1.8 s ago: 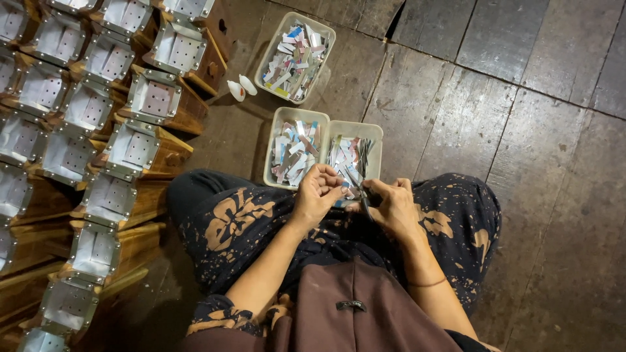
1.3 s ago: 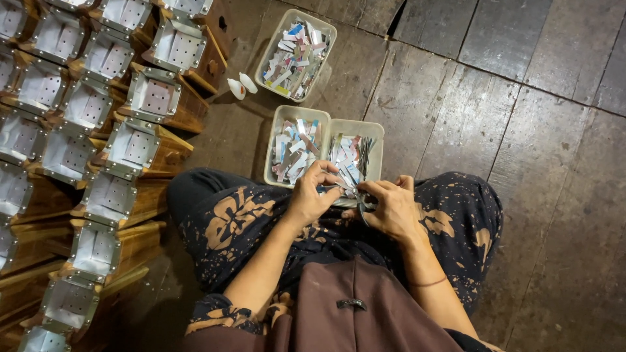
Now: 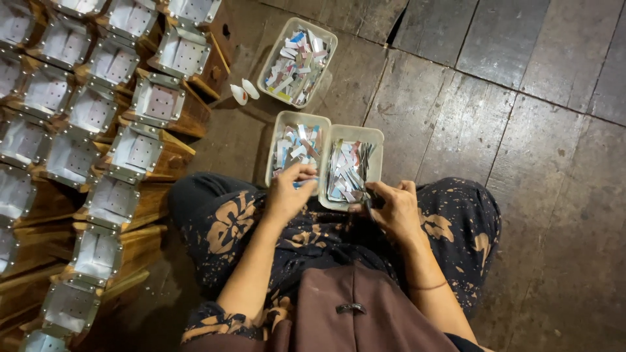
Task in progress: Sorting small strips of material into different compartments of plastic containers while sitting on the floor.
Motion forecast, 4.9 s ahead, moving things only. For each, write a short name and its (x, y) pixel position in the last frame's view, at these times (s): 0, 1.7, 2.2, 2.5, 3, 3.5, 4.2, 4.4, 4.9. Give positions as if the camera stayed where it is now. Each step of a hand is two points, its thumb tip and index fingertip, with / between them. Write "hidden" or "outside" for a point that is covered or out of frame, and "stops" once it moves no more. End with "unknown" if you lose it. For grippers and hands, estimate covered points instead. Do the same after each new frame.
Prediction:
dark-handled scissors: (367, 195) (383, 186) (390, 177) (382, 182) (382, 184) (377, 193) (358, 193) stops
small brown and white strip: hidden hidden hidden hidden hidden (345, 166) (350, 184) stops
right hand: (362, 211)/(365, 189) (367, 200)/(383, 183) (374, 189)/(390, 175) (365, 192)/(380, 176) (366, 195)/(381, 178) (359, 202)/(380, 183) (357, 205)/(357, 185) (360, 205)/(356, 185) (362, 206)/(358, 187)

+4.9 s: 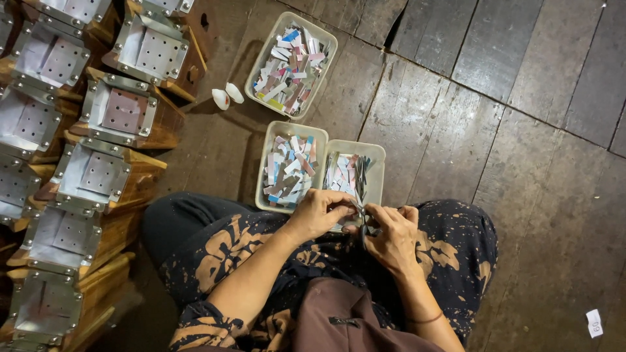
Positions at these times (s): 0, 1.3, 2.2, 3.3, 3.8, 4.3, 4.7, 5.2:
left hand: (351, 208)/(357, 203) (346, 209)/(355, 185) (348, 191)/(342, 183) (351, 207)/(351, 189) (351, 207)/(350, 189) (355, 207)/(349, 187) (351, 206)/(349, 185) (347, 212)/(353, 187)

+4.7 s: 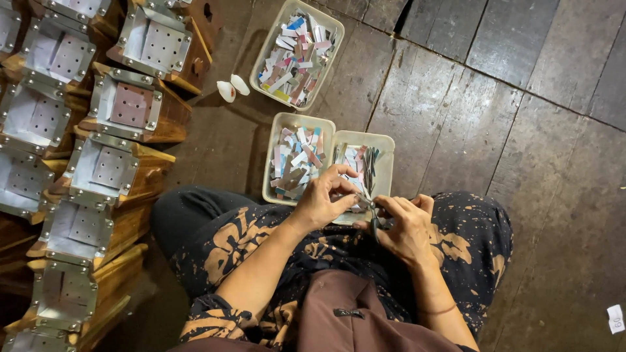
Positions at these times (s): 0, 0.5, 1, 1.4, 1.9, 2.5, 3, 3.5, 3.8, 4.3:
dark-handled scissors: (372, 206) (371, 209) (371, 209) (390, 204) (390, 201) (384, 205) (375, 207) stops
small brown and white strip: (358, 196) (357, 202) (357, 202) (316, 180) hidden hidden hidden hidden hidden hidden
left hand: (358, 199)/(357, 177) (354, 205)/(360, 180) (354, 207)/(360, 182) (329, 180)/(334, 177) (344, 187)/(349, 178) (358, 196)/(361, 188) (362, 201)/(361, 182) (364, 203)/(362, 186) (366, 203)/(363, 185) (359, 199)/(359, 183)
right hand: (366, 221)/(373, 204) (378, 230)/(371, 206) (380, 228)/(372, 206) (374, 211)/(389, 196) (373, 212)/(391, 194) (367, 218)/(385, 198) (378, 225)/(378, 205) (381, 227)/(377, 204) (380, 222)/(377, 204) (365, 223)/(380, 202)

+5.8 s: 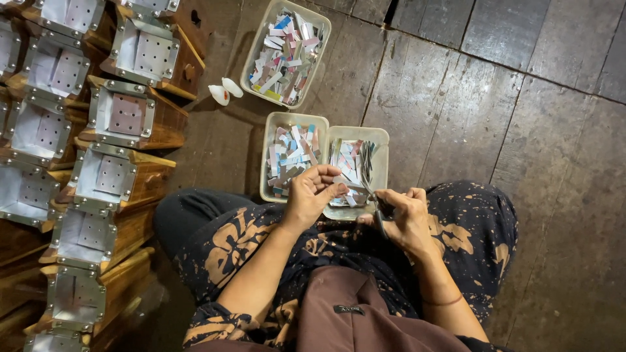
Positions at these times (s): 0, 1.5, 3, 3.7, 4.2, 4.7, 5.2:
dark-handled scissors: (375, 199) (369, 202) (368, 206) (371, 205) (390, 194) (391, 194) (373, 201)
small brown and white strip: (350, 185) (356, 196) (353, 200) (350, 197) hidden hidden hidden
left hand: (344, 185)/(338, 173) (356, 199)/(352, 176) (349, 203)/(353, 182) (349, 201)/(351, 180) (349, 185)/(355, 183) (351, 201)/(360, 187) (357, 193)/(362, 183)
right hand: (366, 220)/(373, 200) (375, 219)/(370, 199) (370, 219)/(365, 202) (373, 215)/(370, 199) (373, 202)/(391, 185) (374, 206)/(392, 187) (370, 215)/(376, 195)

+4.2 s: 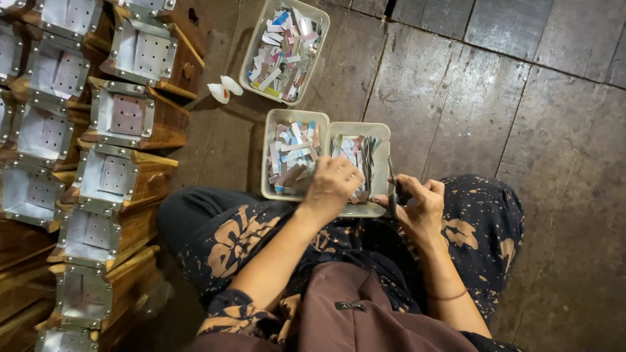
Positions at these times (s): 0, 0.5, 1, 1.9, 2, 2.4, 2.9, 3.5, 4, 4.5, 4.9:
dark-handled scissors: (392, 189) (393, 189) (375, 197) (375, 198) (375, 198) (383, 194) (374, 202) (373, 202) (378, 199) (377, 198) (371, 200)
small brown strip: hidden hidden (361, 187) (364, 191) (364, 191) (363, 192) (354, 190) (358, 194) (359, 186) (347, 182) (358, 192)
left hand: (351, 180)/(357, 179) (354, 197)/(363, 182) (358, 189)/(363, 178) (364, 191)/(368, 182) (365, 191)/(368, 183) (363, 189)/(366, 180) (354, 193)/(356, 169) (353, 200)/(358, 177) (352, 185)/(343, 171) (350, 182)/(345, 177) (357, 192)/(350, 175)
right hand: (375, 198)/(393, 180) (376, 201)/(393, 182) (372, 211)/(378, 190) (376, 210)/(379, 193) (375, 210)/(379, 192) (367, 208)/(383, 188) (367, 216)/(374, 196) (377, 217)/(372, 196) (366, 218)/(378, 195) (366, 217)/(378, 195) (369, 214)/(372, 197)

